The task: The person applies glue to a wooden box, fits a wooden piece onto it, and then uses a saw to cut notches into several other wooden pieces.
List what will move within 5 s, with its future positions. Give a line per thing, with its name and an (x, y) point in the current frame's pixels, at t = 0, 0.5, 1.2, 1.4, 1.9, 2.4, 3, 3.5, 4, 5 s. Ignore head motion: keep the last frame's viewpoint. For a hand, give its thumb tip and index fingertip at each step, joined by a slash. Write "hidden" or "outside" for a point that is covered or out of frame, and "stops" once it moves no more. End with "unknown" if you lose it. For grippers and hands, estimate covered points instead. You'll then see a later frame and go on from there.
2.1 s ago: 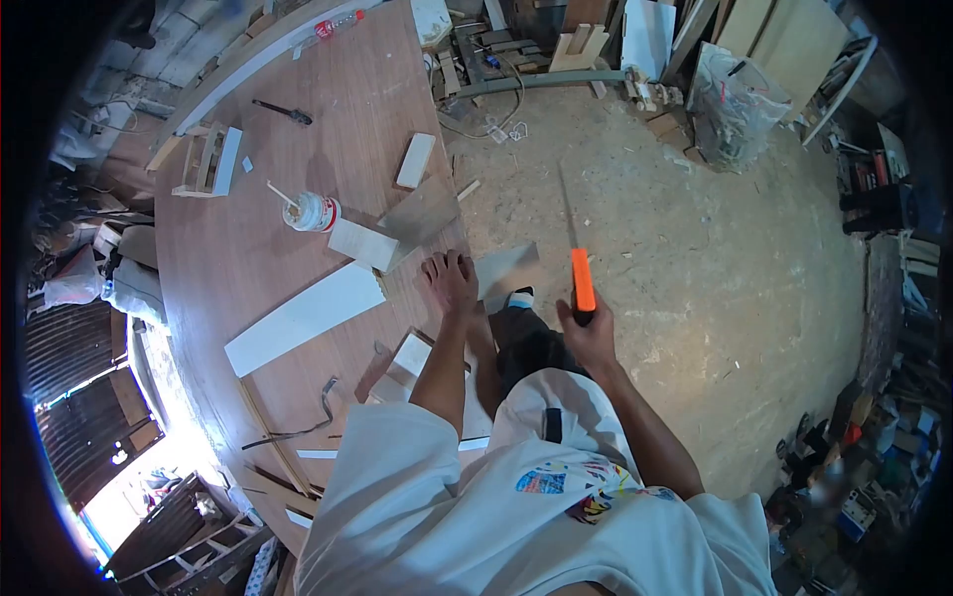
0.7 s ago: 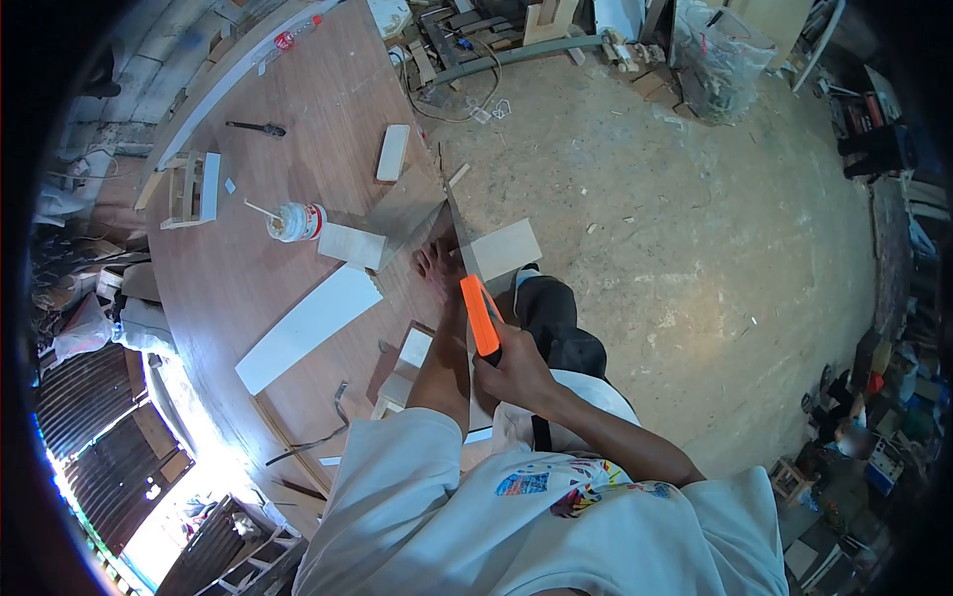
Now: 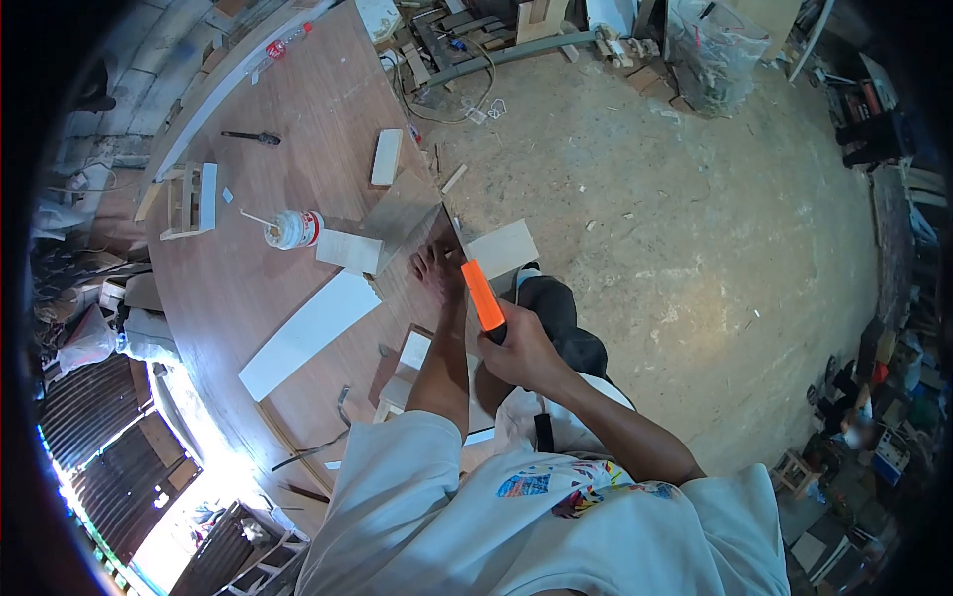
hand saw with orange handle: (471, 265) (468, 267) (481, 257) (473, 265) (486, 275) (515, 269) (537, 267) (476, 292) stops
left hand: (456, 248)/(440, 247) (449, 254)/(437, 244) (458, 253)/(443, 244) (459, 253)/(442, 245) (448, 248)/(440, 244) (441, 238)/(438, 243) (449, 236)/(441, 243) (429, 262)/(425, 268) (429, 265)/(425, 270) (433, 255)/(430, 261)
right hand: (484, 335)/(485, 322) (477, 348)/(478, 329) (492, 322)/(496, 314) (490, 334)/(491, 323) (503, 346)/(499, 331) (520, 342)/(523, 327) (541, 346)/(548, 339) (486, 378)/(485, 360) (480, 379)/(479, 353) (480, 378)/(478, 350)

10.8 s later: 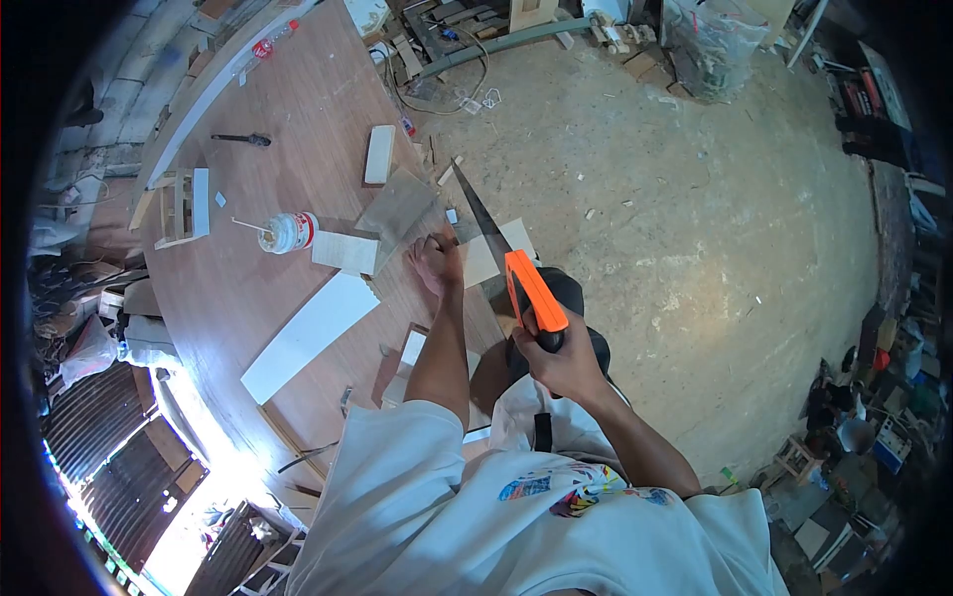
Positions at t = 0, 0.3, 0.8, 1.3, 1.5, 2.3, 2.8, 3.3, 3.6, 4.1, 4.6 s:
hand saw with orange handle: (511, 258) (486, 259) (468, 256) (459, 264) (464, 263) (463, 273) (487, 265) (463, 262) (461, 261) (471, 243) (461, 239)
light plywood strip: (479, 258) (492, 247) (485, 250) (483, 255) (485, 258) (483, 254) (489, 246) (485, 250) (485, 250) (507, 241) (501, 243)
right hand: (521, 338)/(530, 331) (496, 332)/(510, 329) (479, 329)/(484, 322) (465, 337)/(467, 321) (470, 338)/(470, 318) (470, 356)/(464, 326) (491, 341)/(489, 315) (471, 336)/(471, 303) (470, 337)/(468, 307) (484, 303)/(488, 298) (469, 292)/(472, 288)

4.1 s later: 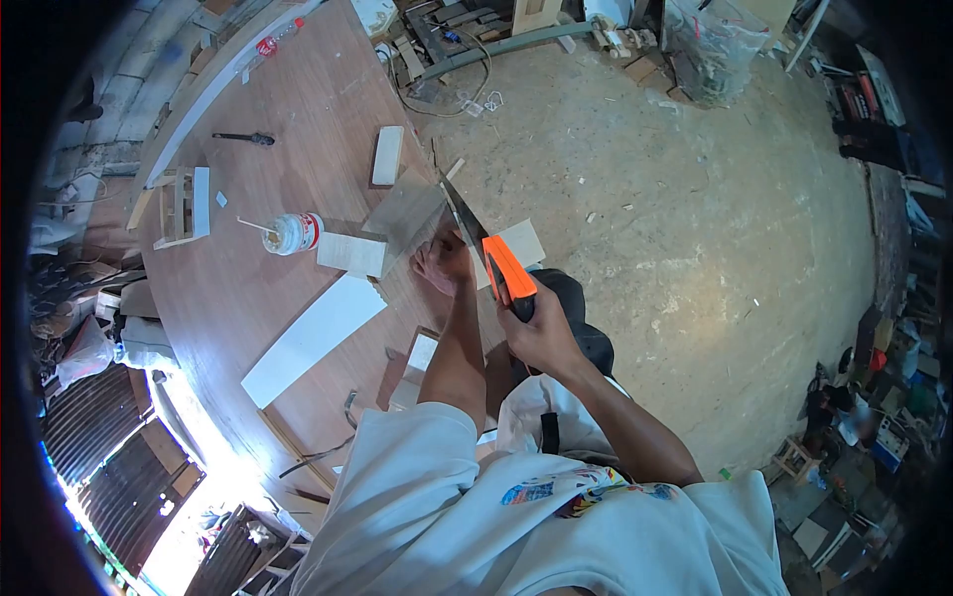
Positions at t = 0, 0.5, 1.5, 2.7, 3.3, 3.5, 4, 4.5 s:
hand saw with orange handle: (488, 246) (477, 242) (463, 241) (468, 259) (522, 293) (558, 282) (580, 277) (525, 275)
light plywood strip: (514, 244) (508, 246) (491, 254) (491, 256) (494, 253) (489, 256) (488, 257) (487, 265)
left hand: (447, 232)/(454, 244) (448, 231)/(454, 243) (442, 263)/(445, 276) (457, 225)/(460, 233) (451, 228)/(456, 235) (447, 227)/(454, 233) (445, 246)/(445, 254) (453, 236)/(453, 250)
right hand: (501, 306)/(505, 301) (484, 295)/(488, 291) (471, 302)/(475, 288) (479, 331)/(478, 309) (533, 377)/(529, 356) (568, 360)/(573, 349) (585, 351)/(596, 349) (536, 350)/(546, 344)

